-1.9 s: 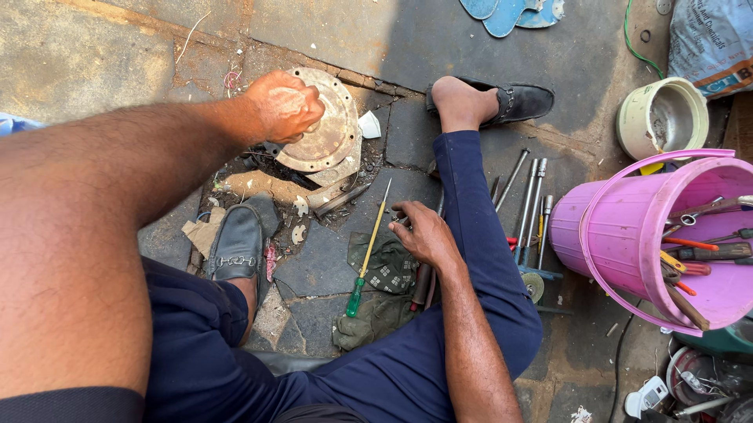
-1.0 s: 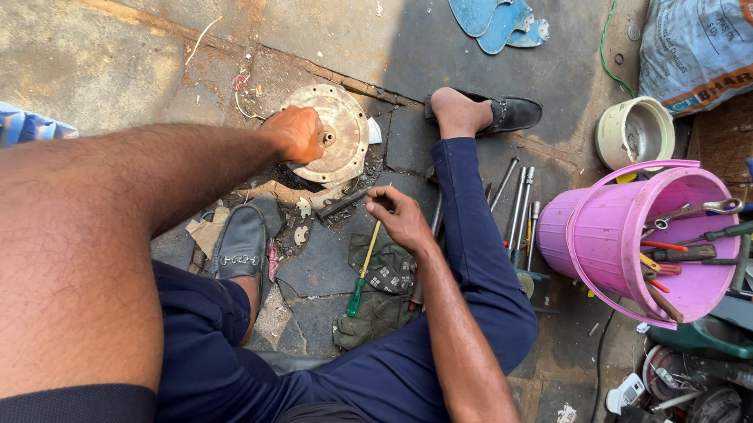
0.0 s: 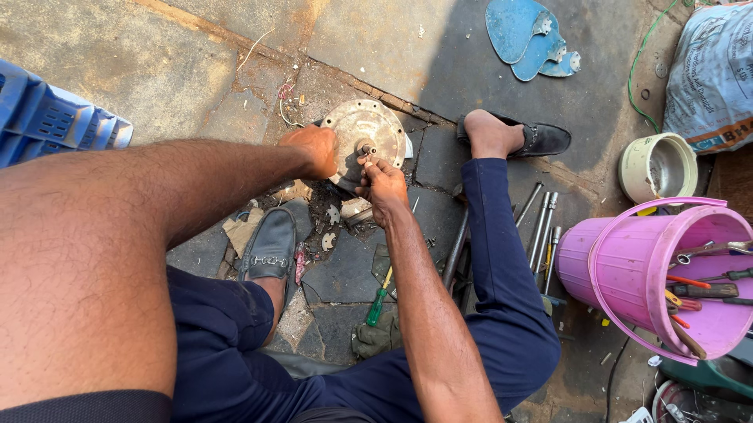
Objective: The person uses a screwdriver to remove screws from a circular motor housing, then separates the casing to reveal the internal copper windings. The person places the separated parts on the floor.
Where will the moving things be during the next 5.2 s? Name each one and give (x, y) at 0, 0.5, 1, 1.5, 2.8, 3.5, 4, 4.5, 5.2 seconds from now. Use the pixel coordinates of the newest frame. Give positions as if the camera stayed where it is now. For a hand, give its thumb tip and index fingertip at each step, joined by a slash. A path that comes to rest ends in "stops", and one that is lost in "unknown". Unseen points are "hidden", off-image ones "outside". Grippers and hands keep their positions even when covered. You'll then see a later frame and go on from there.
round motor housing with shaft and copper windings: (364, 142) (368, 136) (369, 138) (364, 154) (438, 148) (376, 173) (380, 186) (448, 169) (378, 151)
left hand: (327, 168)/(324, 165) (364, 162)/(376, 144) (363, 161)/(368, 157) (369, 167)/(371, 162) (425, 144)/(410, 135) (372, 174)/(363, 179) (365, 198)/(349, 193) (416, 196)/(394, 185) (342, 167)/(340, 160)
right hand: (366, 164)/(359, 161) (374, 163)/(367, 167) (374, 158)/(366, 169) (426, 196)/(420, 198) (394, 245)/(395, 244) (379, 250)/(381, 248) (390, 188)/(405, 179) (451, 192)/(485, 181) (374, 187)/(410, 162)

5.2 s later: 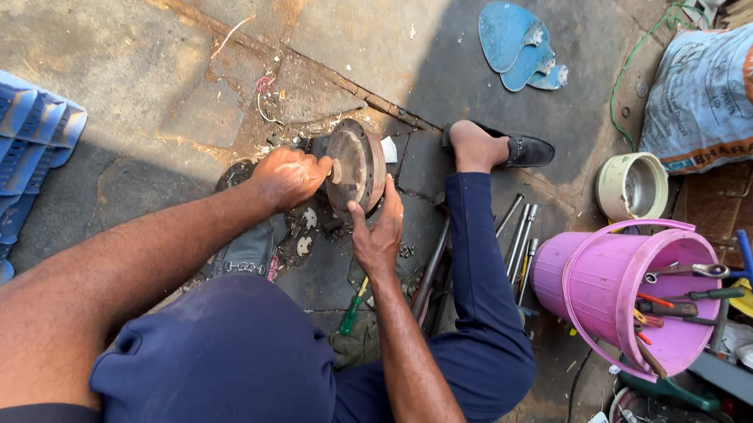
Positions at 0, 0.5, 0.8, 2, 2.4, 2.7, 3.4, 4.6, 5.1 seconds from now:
round motor housing with shaft and copper windings: (354, 167) (358, 170) (355, 174) (355, 186) (354, 179) (400, 170) (346, 136) (413, 192) (359, 183)
left hand: (315, 180)/(313, 172) (323, 190)/(315, 179) (324, 191)/(314, 182) (336, 214)/(317, 160) (347, 215)/(328, 197) (378, 209)/(361, 184) (341, 180)/(336, 185) (376, 204)/(374, 189) (338, 198)/(328, 191)
right hand: (347, 207)/(388, 182) (389, 224)/(401, 210) (360, 266)/(370, 254) (364, 220)/(389, 194) (365, 210)/(391, 184) (412, 218)/(448, 191) (370, 214)/(397, 188) (398, 223)/(453, 210) (357, 220)/(395, 191)

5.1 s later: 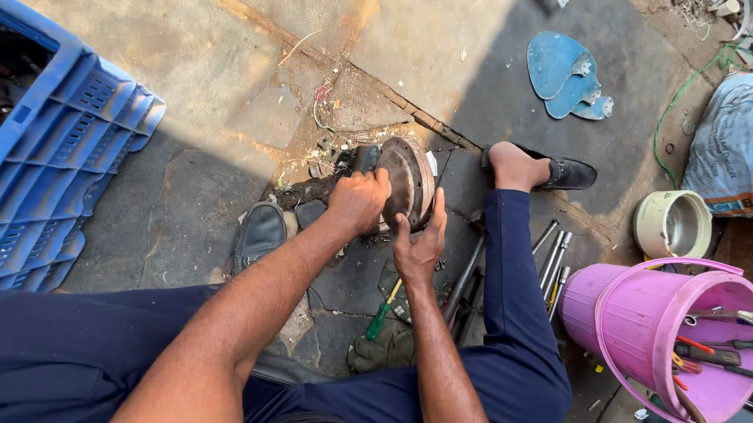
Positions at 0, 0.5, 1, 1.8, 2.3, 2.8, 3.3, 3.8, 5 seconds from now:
round motor housing with shaft and copper windings: (404, 183) (399, 206) (550, 198) (405, 178) (404, 167) (626, 198) (394, 184) (434, 164) (408, 195)
left hand: (380, 197)/(372, 188) (376, 230)/(367, 221) (461, 182)/(459, 183) (375, 198)/(374, 175) (393, 190)/(379, 178) (518, 212)/(512, 183) (381, 208)/(365, 172) (414, 185)/(399, 164) (378, 197)/(376, 190)
right hand: (398, 219)/(440, 195) (391, 238)/(419, 209) (497, 260)/(599, 265) (406, 215)/(439, 186) (416, 183)/(439, 160) (558, 261)/(685, 279) (392, 197)/(422, 162) (422, 195)/(476, 163) (409, 175)/(438, 156)

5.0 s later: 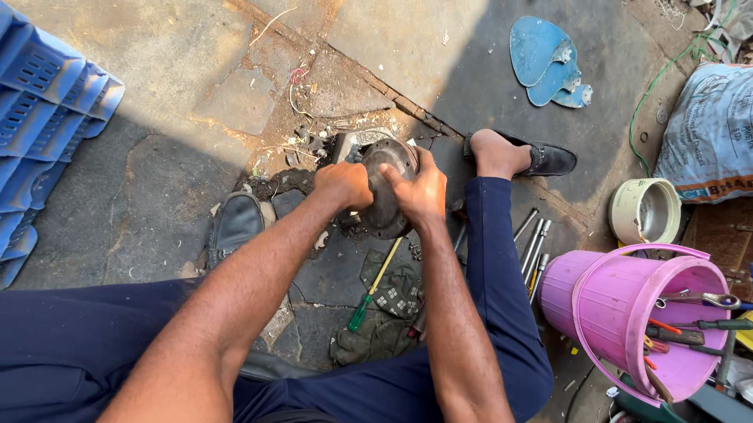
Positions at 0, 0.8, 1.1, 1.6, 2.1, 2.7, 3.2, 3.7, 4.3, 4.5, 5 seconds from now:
round motor housing with shaft and copper windings: (388, 188) (413, 163) (382, 169) (381, 181) (556, 162) (371, 184) (396, 142) (453, 167) (343, 163) (334, 165) (318, 167)
round copper-brown motor cover: hidden hidden hidden hidden hidden (388, 178) (428, 136) (499, 146) (408, 158) (404, 167) (401, 177)
left hand: (358, 192)/(355, 184) (377, 173)/(378, 156) (360, 190)/(352, 169) (360, 198)/(353, 189) (457, 170)/(467, 156) (348, 196)/(344, 184) (368, 161)/(366, 149) (408, 168)/(399, 153) (324, 190)/(327, 168) (311, 185)/(312, 158) (279, 177)/(280, 160)
right hand: (388, 168)/(418, 147) (405, 199)/(450, 170) (375, 201)/(413, 167) (385, 174)/(409, 147) (507, 230)/(635, 222) (374, 205)/(398, 168) (409, 162)/(442, 140) (416, 215)/(483, 190) (396, 200)/(443, 181) (399, 199)/(437, 185) (409, 213)/(417, 211)

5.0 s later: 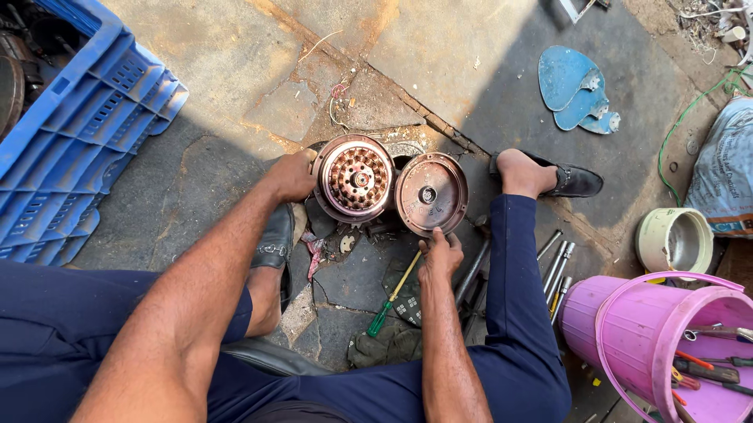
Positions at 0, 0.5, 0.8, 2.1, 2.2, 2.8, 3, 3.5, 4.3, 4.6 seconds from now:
round copper-brown motor cover: (431, 194) (425, 195) (425, 202) (425, 203) (435, 210) (431, 210) (476, 206) (568, 225) outside outside
left hand: (319, 182)/(321, 168) (343, 164)/(351, 151) (300, 136)/(318, 125) (281, 172)/(299, 138) (279, 174)/(298, 139) (273, 184)/(288, 148) (260, 188)/(276, 156) (276, 184)/(292, 149) (273, 188)/(297, 154) (272, 189)/(295, 155)
right hand: (437, 228)/(444, 228) (422, 226)/(421, 226) (419, 226)/(414, 225) (430, 230)/(426, 224) (436, 233)/(432, 229) (435, 234)/(427, 233) (471, 237)/(462, 231) (537, 252)/(527, 245) (419, 119)/(420, 102) (401, 196)/(400, 186)

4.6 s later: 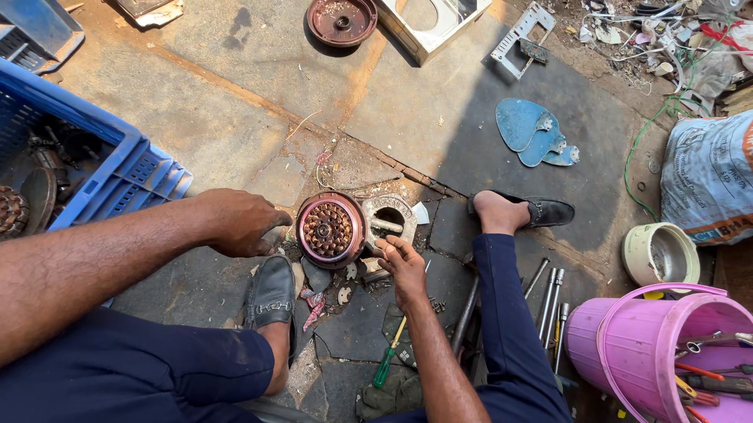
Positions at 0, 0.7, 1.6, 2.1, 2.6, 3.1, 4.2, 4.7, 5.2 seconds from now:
round motor housing with shaft and copper windings: (329, 229) (334, 228) (428, 221) (362, 246) (347, 252) (318, 249) (275, 248) stops
pinkish metal ring: hidden hidden hidden hidden (382, 232) (360, 241) (369, 254) (428, 214) (453, 69)
left hand: (266, 256)/(284, 223) (250, 248)/(265, 213) (257, 248)/(276, 212) (249, 247)/(266, 208) (247, 248)/(263, 210) (245, 251)/(262, 214) (242, 251)/(256, 216) stops
right hand: (388, 246)/(387, 237) (351, 250)/(355, 242) (446, 244)/(452, 227) (376, 296)/(390, 260) (378, 260)/(398, 258) (321, 266)/(332, 261) (388, 258)/(396, 256) (458, 217)/(454, 218) (390, 239)/(391, 231)

